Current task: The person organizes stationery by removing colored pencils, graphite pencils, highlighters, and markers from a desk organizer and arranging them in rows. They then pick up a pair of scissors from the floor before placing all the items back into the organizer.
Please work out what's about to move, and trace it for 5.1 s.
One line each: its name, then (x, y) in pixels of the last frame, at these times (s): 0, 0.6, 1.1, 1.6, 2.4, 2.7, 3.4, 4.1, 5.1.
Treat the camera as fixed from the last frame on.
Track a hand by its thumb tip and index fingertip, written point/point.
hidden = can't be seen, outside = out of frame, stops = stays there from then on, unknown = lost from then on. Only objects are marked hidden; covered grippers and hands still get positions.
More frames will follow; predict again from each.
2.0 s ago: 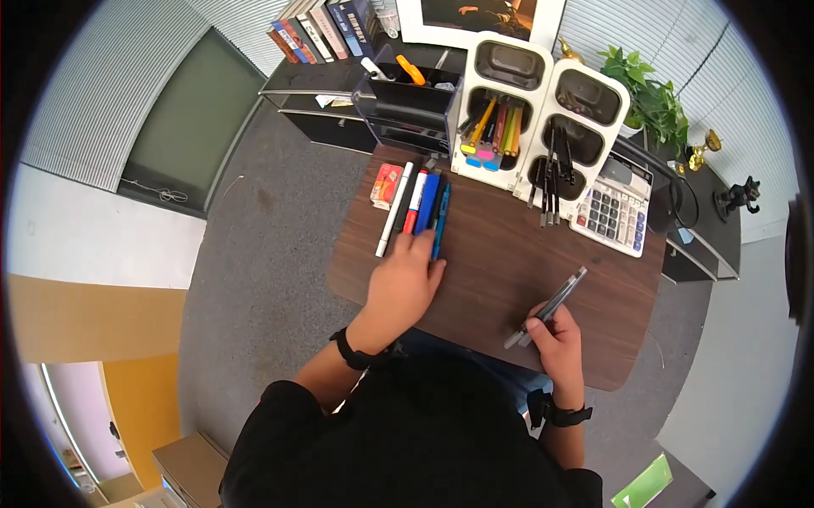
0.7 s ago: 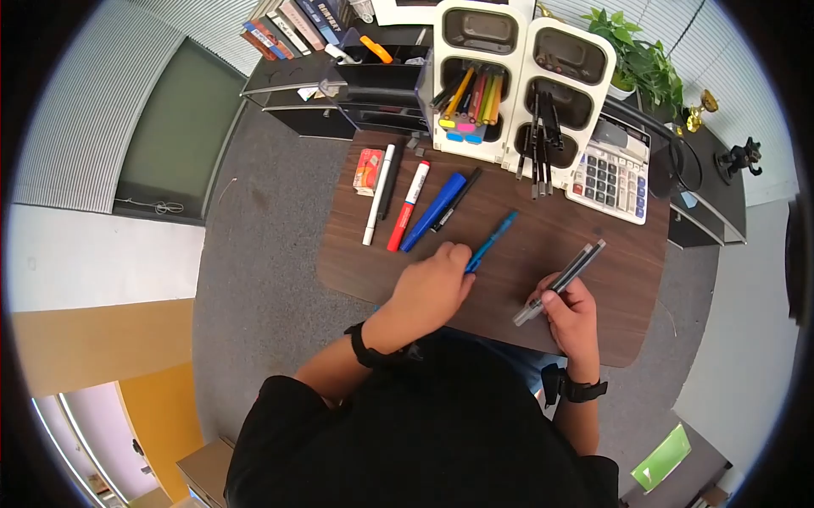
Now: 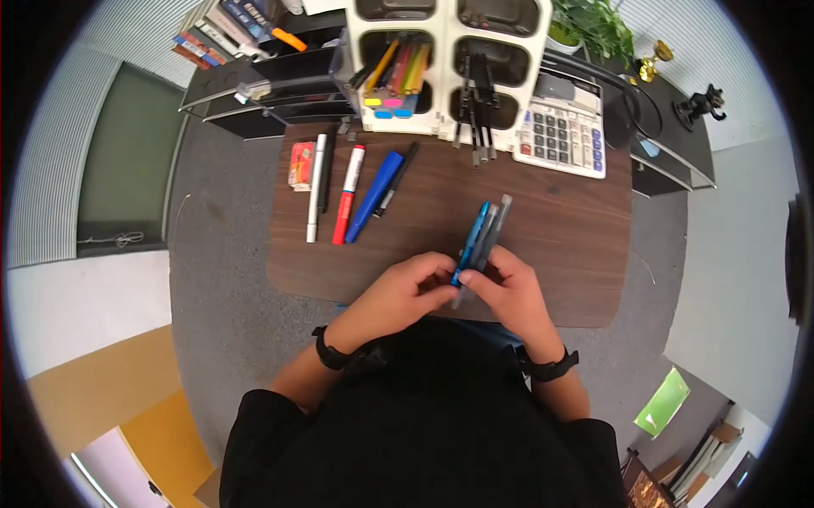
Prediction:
light blue pen: (471, 241) (472, 253) (479, 256) (480, 257) (485, 254) (456, 206) (395, 13) (390, 11) (397, 13)
black pen: (397, 179) (381, 163) (383, 184) (362, 5) (410, 5) (410, 5) hidden hidden hidden
gray gel pen: (480, 248) (481, 255) (489, 256) (490, 258) (500, 253) (493, 245) (510, 200) stops
gray gel pen: (492, 237) (489, 246) (498, 247) (499, 248) (508, 245) (532, 241) (523, 238) stops
left hand: (454, 295)/(456, 277) (384, 212)/(374, 191) (365, 212)/(359, 193) (332, 23)/(333, 13) (480, 305)/(479, 275) (431, 252)/(435, 232) (389, 18)/(386, 1) (362, 25)/(367, 13) (395, 29)/outside
right hand: (463, 275)/(464, 262) (465, 277)/(467, 269) (474, 280)/(474, 274) (476, 283)/(482, 283) (485, 281)/(483, 274) (506, 258)/(501, 258) (501, 258)/(500, 260) stops

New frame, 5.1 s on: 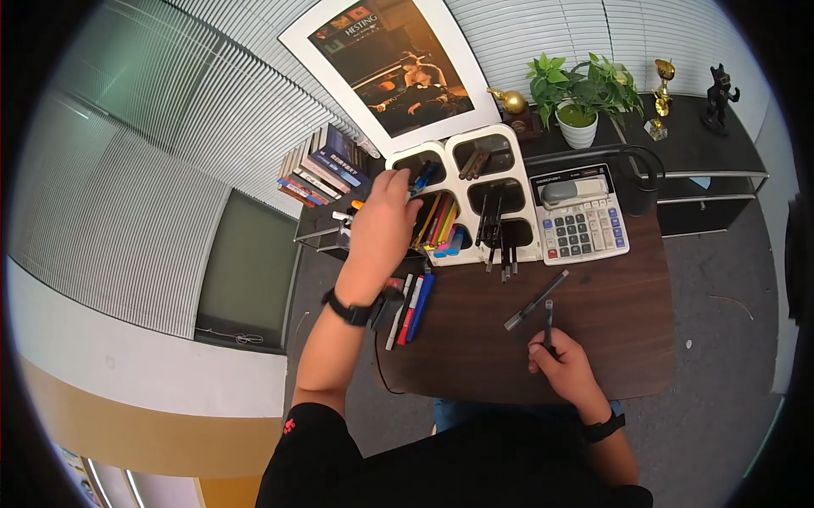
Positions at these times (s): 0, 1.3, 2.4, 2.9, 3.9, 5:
gray gel pen: (537, 300) (551, 291) (552, 322) (543, 317) (558, 322) (414, 181)
gray gel pen: (548, 330) (591, 310) (555, 324) (551, 320) (564, 319) (418, 178)
left hand: (417, 200)/(410, 177) (524, 316)/(524, 311) (545, 360)/(557, 358) (539, 357)/(543, 350) (534, 363)/(542, 347) (387, 207)/(388, 202)
right hand: (532, 349)/(532, 349) (585, 311)/(565, 307) (557, 338)/(534, 320) (559, 328)/(551, 329) (556, 334)/(551, 328) (546, 341)/(536, 331)

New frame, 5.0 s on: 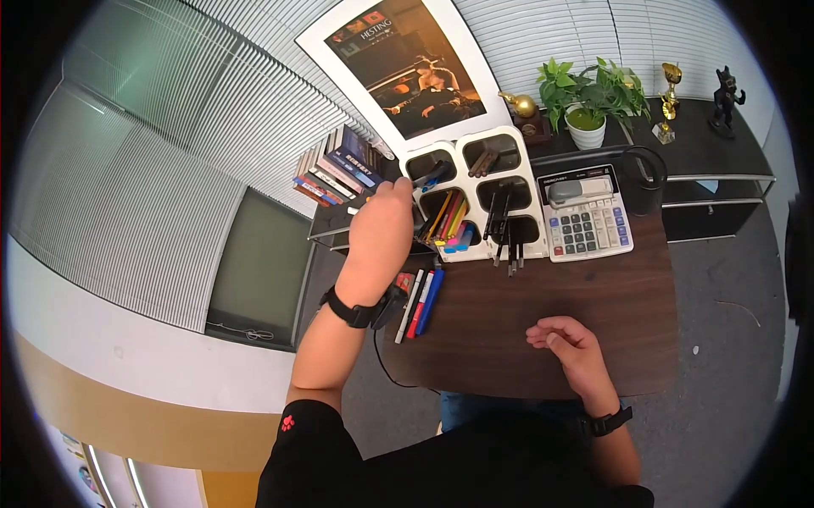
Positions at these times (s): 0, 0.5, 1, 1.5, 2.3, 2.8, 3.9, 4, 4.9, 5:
gray gel pen: (426, 178) (439, 171) stops
gray gel pen: (430, 175) (444, 171) stops
white marker: (408, 306) (408, 306) (408, 306) (408, 306) (427, 297) (439, 310) (438, 356) (438, 355) (447, 382) (453, 391)
black marker: (417, 298) (417, 298) (417, 298) (417, 298) (440, 286) (451, 302) (440, 325) (442, 322) (464, 343) (473, 349)
red and white marker: (420, 305) (420, 305) (420, 305) (420, 305) (442, 303) (446, 318) (435, 340) (437, 339) (459, 367) (465, 375)
thick blue marker: (430, 301) (430, 301) (430, 301) (430, 301) (448, 312) (456, 336) (406, 343) (407, 341) (443, 361) (457, 366)
left hand: (400, 201)/(401, 197) (424, 192)/(428, 185) (457, 195)/(450, 170) (410, 199)/(393, 166) (429, 326)/(426, 313) (433, 344)/(429, 332) (422, 360)/(413, 355) (422, 360)/(413, 355) (439, 387)/(440, 382) (457, 394)/(458, 390)
right hand: (550, 334)/(540, 324) (550, 334)/(541, 325) (550, 332)/(541, 328) (551, 332)/(542, 328) (550, 327)/(541, 324) (551, 327)/(541, 324) (471, 297)/(467, 295) (469, 299)/(464, 295) (446, 383)/(458, 338) (438, 380)/(452, 346)

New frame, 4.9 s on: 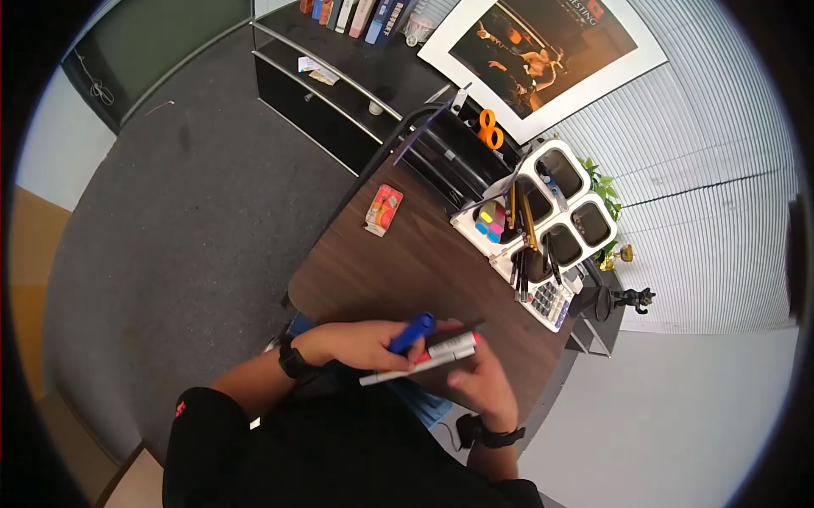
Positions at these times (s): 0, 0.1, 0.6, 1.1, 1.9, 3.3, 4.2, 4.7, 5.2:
white marker: (417, 367) (430, 384) (441, 419) (469, 418) (482, 410) (501, 407) (509, 379) (623, 339) (613, 304)
black marker: (450, 334) (465, 349) (469, 372) (501, 375) (514, 373) (524, 375) (538, 350) (542, 323) (543, 335)
red and white marker: (432, 354) (443, 370) (454, 400) (487, 403) (498, 399) (517, 398) (529, 365) (541, 342) (539, 353)
thick blue marker: (410, 335) (434, 354) (454, 375) (488, 389) (498, 385) (502, 384) (521, 352) (526, 331) (525, 341)
red-orange eraser: (383, 210) (383, 210) (383, 210) (383, 210) (446, 172) (473, 169) stops
left hand: (412, 372)/(411, 365) (428, 386)/(425, 380) (446, 418)/(446, 409) (437, 301)/(416, 289) (431, 182)/(448, 153) (471, 377)/(473, 364) (519, 389)/(510, 389) (539, 358)/(527, 363) (534, 371)/(524, 372)
right hand: (442, 380)/(449, 327) (456, 382)/(447, 335) (484, 379)/(463, 357) (504, 380)/(493, 370) (519, 375)/(508, 366) (516, 380)/(518, 366) (536, 377)/(536, 372) (638, 353)/(637, 352) (620, 329)/(623, 328)

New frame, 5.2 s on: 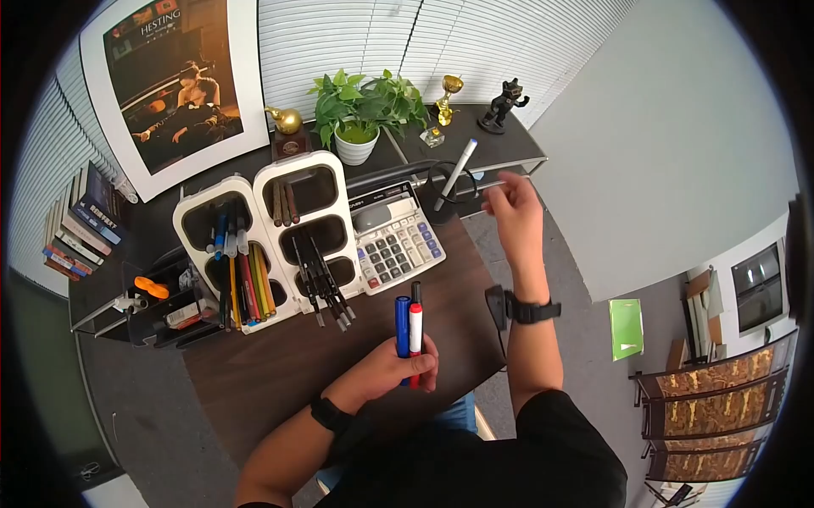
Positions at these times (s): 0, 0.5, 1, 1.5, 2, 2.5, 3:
black marker: (416, 305) (434, 316) (497, 247) (464, 191) (448, 176) stops
red and white marker: (416, 345) (426, 358) (421, 347) (424, 350) (434, 350) (510, 186) (458, 184)
thick blue marker: (403, 335) (414, 342) (405, 340) (409, 342) (414, 351) (411, 342) (422, 351)
left hand: (435, 357)/(434, 360) (439, 370)/(445, 364) (434, 358)/(445, 360) (433, 363)/(440, 371) (438, 375)/(445, 378) (437, 361)/(441, 370) (440, 376)/(442, 379)
right hand: (492, 187)/(497, 177) (446, 330)/(437, 314) (505, 236)/(506, 245) (482, 168)/(484, 164) (433, 353)/(426, 342) (523, 169)/(521, 180) (463, 236)/(461, 225)

